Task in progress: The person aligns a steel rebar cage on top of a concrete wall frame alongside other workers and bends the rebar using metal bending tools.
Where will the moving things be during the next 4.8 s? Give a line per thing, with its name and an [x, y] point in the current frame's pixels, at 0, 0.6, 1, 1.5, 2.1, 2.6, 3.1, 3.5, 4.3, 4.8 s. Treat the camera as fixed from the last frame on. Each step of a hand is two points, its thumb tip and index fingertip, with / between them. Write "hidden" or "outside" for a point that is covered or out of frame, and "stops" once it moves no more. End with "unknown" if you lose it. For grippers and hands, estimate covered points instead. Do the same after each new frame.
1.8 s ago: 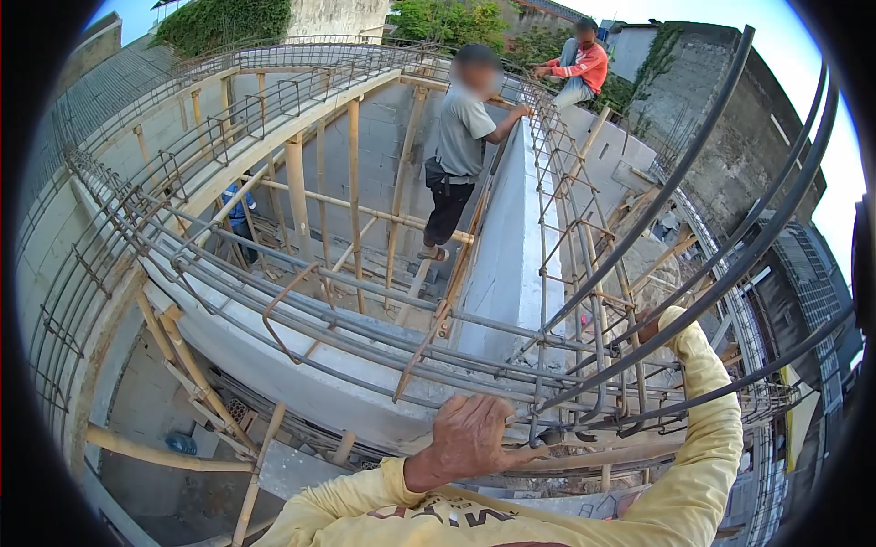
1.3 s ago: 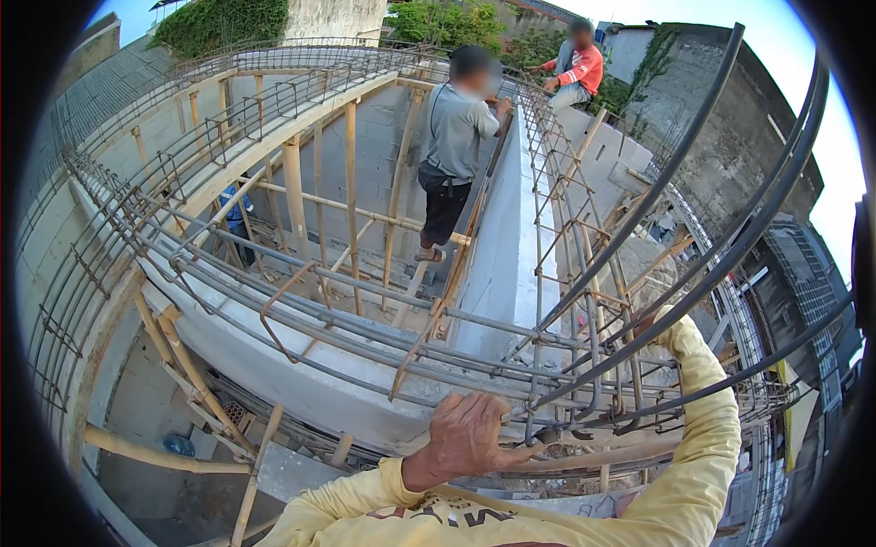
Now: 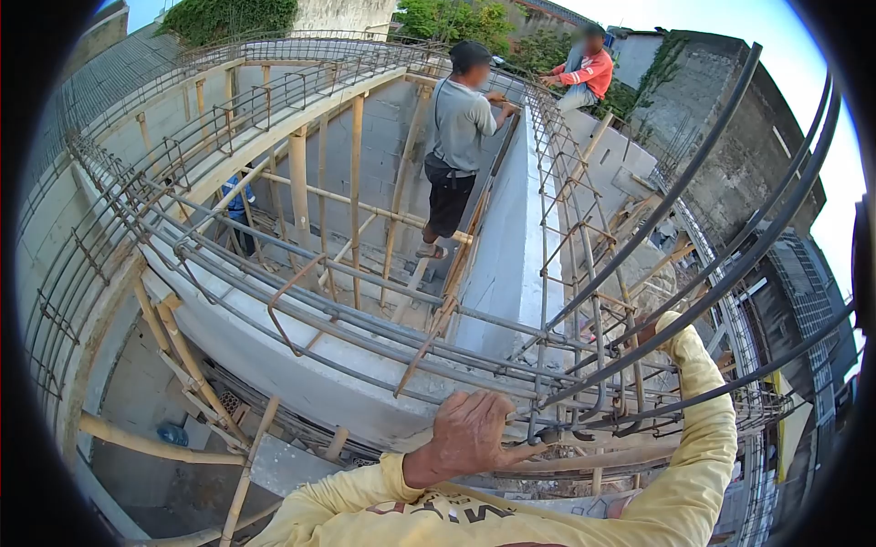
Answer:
metal pincers: hidden hidden [654, 188] [641, 142] [693, 100] [623, 226] [623, 197] [601, 187] stops
left hand: [540, 444]/[506, 416] [540, 445]/[505, 417] [543, 443]/[504, 419] [538, 439]/[502, 424] [528, 441]/[487, 402] [533, 440]/[484, 417] [513, 422]/[480, 417] [528, 425]/[491, 415] [564, 434]/[515, 409] [553, 437]/[504, 411]
right hand: [631, 340]/[633, 334] [638, 326]/[642, 320] [672, 216]/[667, 209] [654, 167]/[651, 162] [698, 129]/[693, 115] [635, 247]/[632, 240] [625, 226]/[625, 220] [613, 212]/[605, 207] [602, 223]/[597, 218] [604, 223]/[598, 218]

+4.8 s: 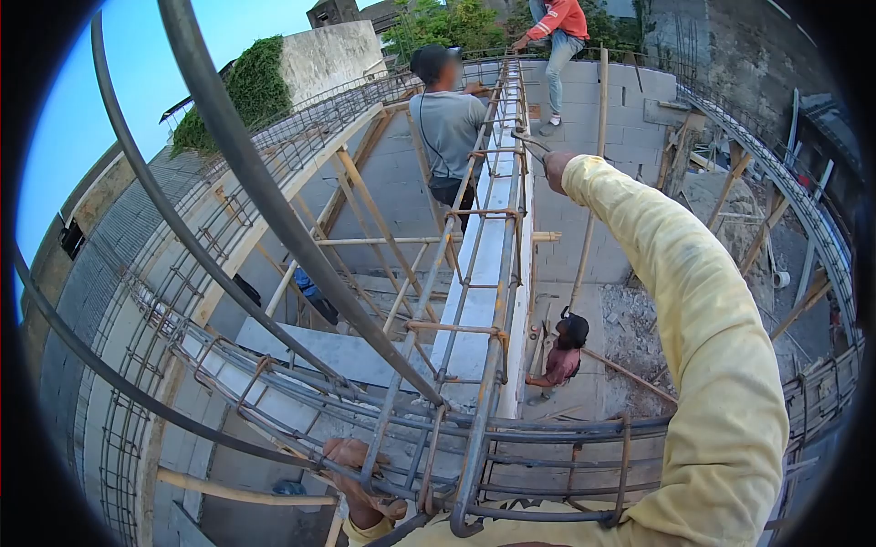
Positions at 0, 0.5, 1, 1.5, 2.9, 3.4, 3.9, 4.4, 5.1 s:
metal pincers: [532, 145] [533, 145] [534, 146] [533, 146] [532, 146] [556, 143] [544, 187] [539, 171] [539, 166]
right hand: [563, 181]/[558, 177] [565, 183]/[558, 180] [568, 187]/[560, 181] [566, 186]/[559, 181] [558, 187]/[557, 178] [564, 187]/[562, 181] [525, 190]/[522, 197] [519, 176]/[517, 174] [520, 176]/[522, 175]

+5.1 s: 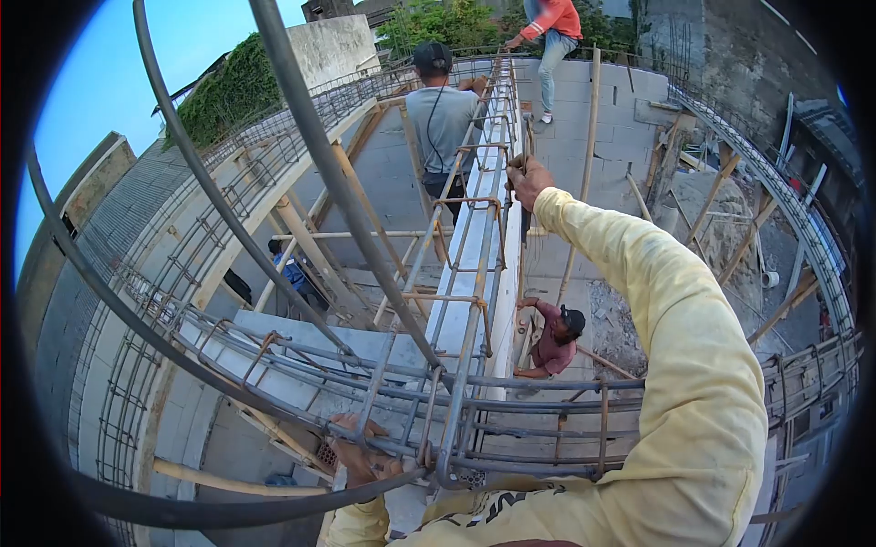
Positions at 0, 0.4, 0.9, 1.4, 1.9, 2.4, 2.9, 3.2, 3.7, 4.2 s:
metal pincers: [526, 161] [546, 76] [613, 68] [609, 322] [685, 307] [700, 294] [699, 293] [696, 297] [694, 293] [700, 292]
left hand: [397, 462]/[366, 429] [410, 459]/[366, 430] [269, 486]/[247, 442] [342, 96]/[336, 70] [433, 150]/[473, 128] [316, 99]/[317, 107] [412, 43]/[433, 37] [418, 56]/[458, 63] [526, 168]/[532, 159] [501, 157]/[505, 162]
right hand: [508, 170]/[510, 169] [549, 104]/[552, 100] [651, 108]/[648, 91] [620, 360]/[629, 344] [648, 335]/[654, 325] [658, 325]/[661, 319] stops

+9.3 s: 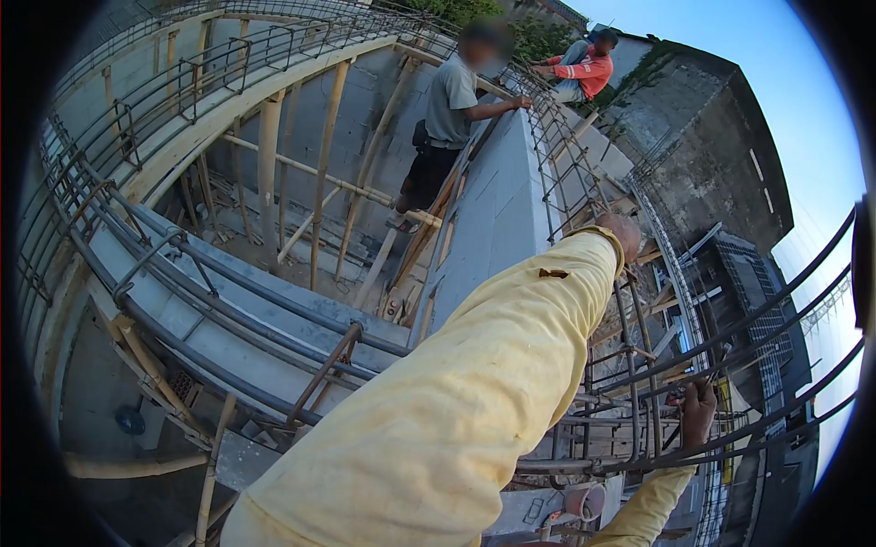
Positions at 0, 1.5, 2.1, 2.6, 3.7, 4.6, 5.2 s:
left hand: [617, 253]/[616, 252] [592, 212]/[589, 204] [593, 228]/[593, 220] [594, 227]/[592, 219] [595, 226]/[591, 217] [597, 229]/[595, 220] [600, 227]/[598, 219]

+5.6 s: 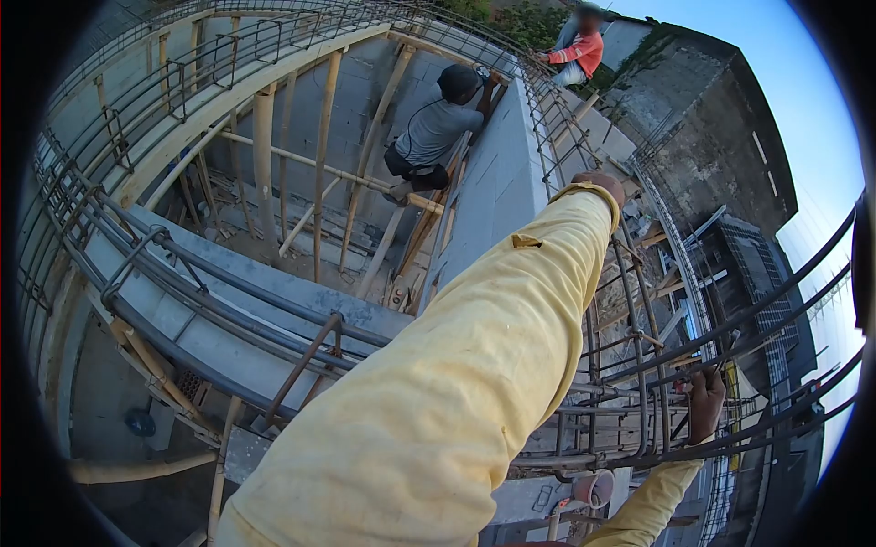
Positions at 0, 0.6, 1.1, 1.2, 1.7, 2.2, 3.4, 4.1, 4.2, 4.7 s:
left hand: [602, 208]/[599, 202] [600, 211]/[599, 202] [588, 172]/[560, 140] [577, 158]/[538, 121] [566, 149]/[527, 112] [570, 150]/[559, 138] [569, 157]/[566, 159] [602, 137]/[594, 130] [633, 127]/[624, 123] [700, 187]/[683, 152]

